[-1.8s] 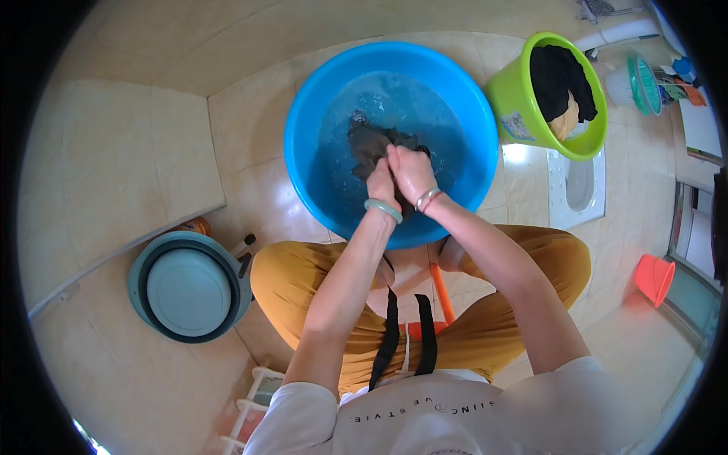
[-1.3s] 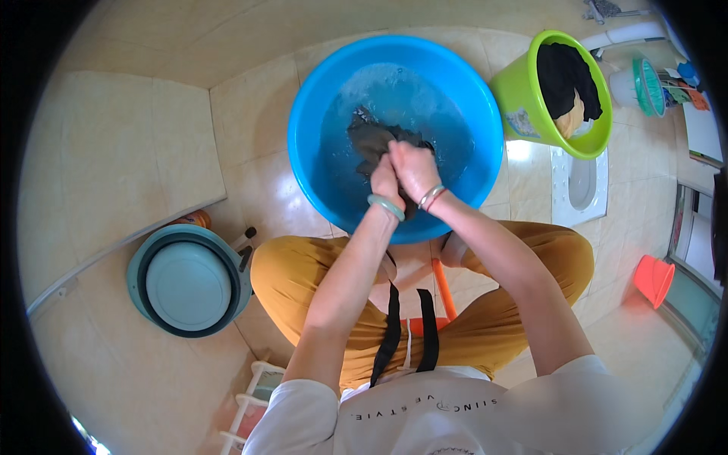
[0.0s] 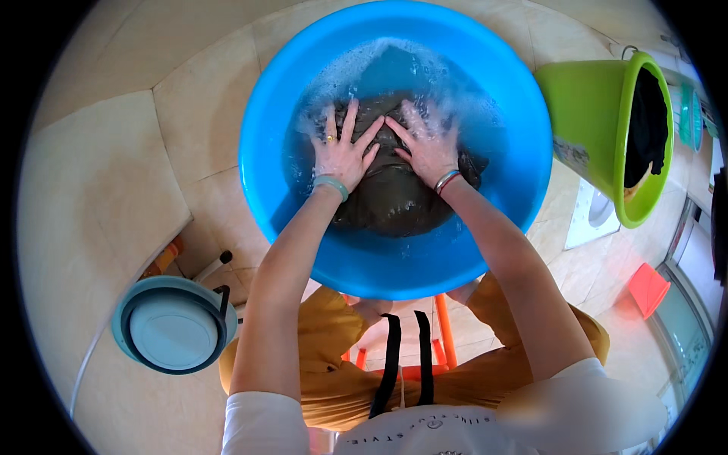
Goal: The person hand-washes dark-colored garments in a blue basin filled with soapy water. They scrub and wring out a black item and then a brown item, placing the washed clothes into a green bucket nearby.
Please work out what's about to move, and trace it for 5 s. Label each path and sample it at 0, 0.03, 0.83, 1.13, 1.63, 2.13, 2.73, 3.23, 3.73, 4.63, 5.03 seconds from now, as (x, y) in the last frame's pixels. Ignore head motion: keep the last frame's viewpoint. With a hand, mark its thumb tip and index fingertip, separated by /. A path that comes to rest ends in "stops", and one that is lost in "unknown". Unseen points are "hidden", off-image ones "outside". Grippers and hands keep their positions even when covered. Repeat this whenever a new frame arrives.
dark brown garment: (389, 176) (388, 176) (377, 145) (357, 133) (377, 144) (393, 173) (383, 147) (379, 134) (366, 141) (372, 203) (396, 157)
left hand: (375, 147)/(382, 119) (374, 145)/(380, 118) (366, 89)/(350, 71) (294, 112)/(339, 99) (317, 148)/(359, 128) (367, 158)/(367, 146) (381, 135)/(373, 105) (366, 110)/(355, 86) (331, 81)/(368, 79) (351, 148)/(366, 141) (371, 151)/(340, 128)
right hand: (398, 151)/(387, 120) (398, 151)/(385, 119) (391, 82)/(401, 84) (360, 139)/(365, 126) (314, 272)/(321, 257) (418, 122)/(426, 128) (401, 145)/(403, 110) (400, 109)/(398, 81) (354, 156)/(355, 120) (382, 155)/(389, 157) (430, 134)/(448, 109)

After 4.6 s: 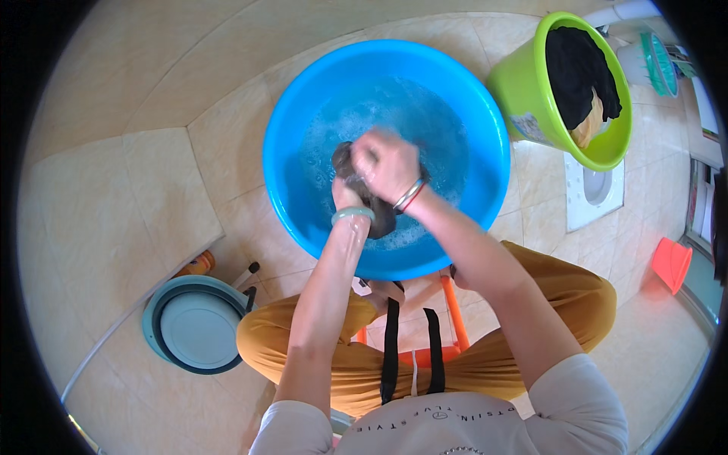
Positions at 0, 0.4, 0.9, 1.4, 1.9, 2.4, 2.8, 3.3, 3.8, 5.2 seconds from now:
dark brown garment: (366, 191) (387, 160) (390, 179) (385, 142) (381, 158) (386, 154) (375, 147) (370, 139) (362, 146) (381, 140)
left hand: (348, 154)/(361, 149) (367, 158)/(342, 144) (363, 156)/(363, 130) (362, 136)/(364, 118) (352, 145)/(362, 135) (360, 155)/(332, 132) (380, 198)/(366, 163) (353, 146)/(379, 140) (350, 145)/(377, 134) (371, 114)/(366, 106)
right hand: (365, 148)/(371, 150) (410, 138)/(423, 116) (400, 146)/(402, 124) (363, 189)/(362, 181) (336, 188)/(350, 188) (420, 125)/(435, 110) (414, 173)/(418, 136) (388, 169)/(392, 138) (325, 202)/(335, 171) (417, 144)/(424, 99)

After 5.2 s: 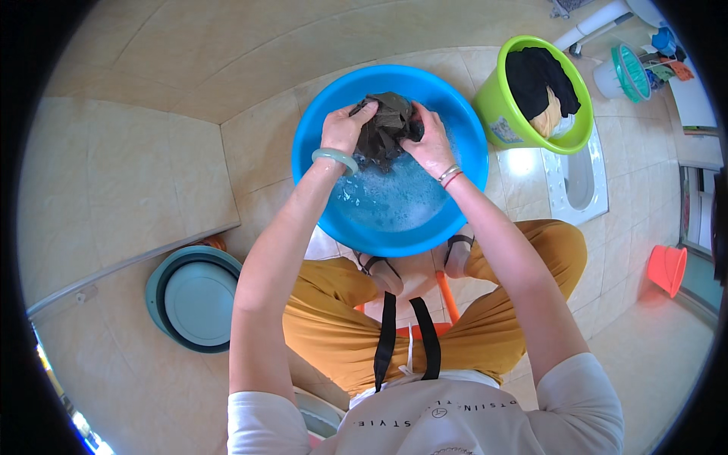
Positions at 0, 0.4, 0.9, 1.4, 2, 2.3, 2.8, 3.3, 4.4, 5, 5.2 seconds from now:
dark brown garment: (384, 127) (386, 136) (412, 141) (421, 152) (444, 116) (448, 110) (408, 69) (420, 112) (433, 159) (433, 167) (418, 165)
left hand: (378, 102)/(375, 102) (362, 108)/(343, 88) (338, 125)/(338, 118) (379, 128)/(371, 117) (423, 60)/(426, 49) (421, 10)/(424, 4) (299, 37)/(316, 31) (365, 159)/(380, 163) (401, 152)/(429, 144) (427, 154)/(427, 141) (408, 144)/(405, 138)
right hand: (411, 135)/(416, 103) (420, 97)/(422, 95) (434, 86)/(425, 88) (455, 100)/(444, 99) (440, 167)/(469, 122) (429, 183)/(438, 138) (446, 97)/(439, 84) (465, 108)/(452, 93) (481, 133)/(467, 124) (427, 109)/(418, 103) (406, 116)/(407, 102)

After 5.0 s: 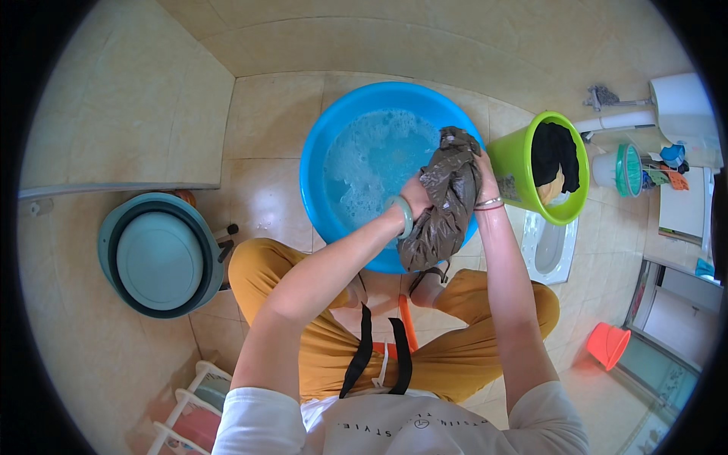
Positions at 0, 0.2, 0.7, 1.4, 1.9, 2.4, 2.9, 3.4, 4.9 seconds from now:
dark brown garment: (444, 199) (428, 192) (441, 205) (457, 207) (450, 208) (424, 215) (430, 183) (451, 157) (452, 234)
left hand: (443, 185)/(444, 173) (425, 170)/(422, 163) (470, 188)/(458, 168) (477, 183)/(479, 189) (484, 212)/(459, 184) (458, 200)/(435, 183) (427, 142)/(451, 154) (432, 134)/(451, 133) (455, 248)/(477, 248)
right hand: (459, 145)/(451, 137) (436, 144)/(441, 132) (442, 145)/(437, 132) (481, 136)/(464, 111) (446, 139)/(434, 134) (425, 137)/(427, 150) (434, 234)/(421, 186) (499, 175)/(501, 145) (413, 154)/(430, 186)

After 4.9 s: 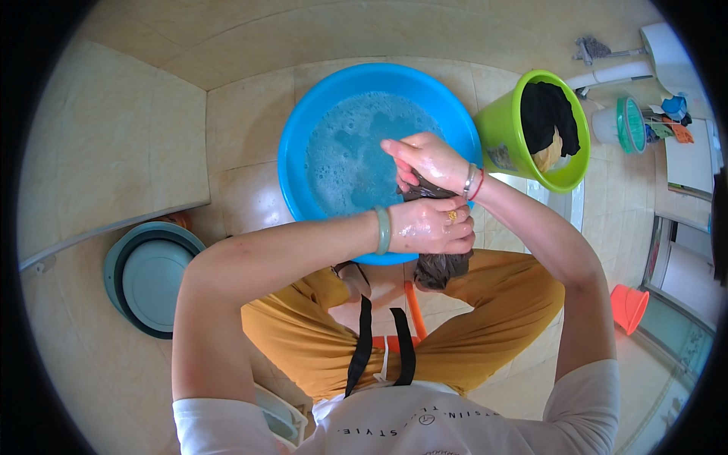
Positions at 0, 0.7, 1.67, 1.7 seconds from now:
dark brown garment: (438, 222) (396, 136) (519, 151) (526, 149)
left hand: (445, 235)/(468, 234) (391, 112)/(404, 112) (498, 142)/(489, 108) (509, 140)/(499, 108)
right hand: (384, 143)/(407, 173) (463, 129)/(451, 127) (556, 129)/(558, 120) (564, 127)/(565, 120)

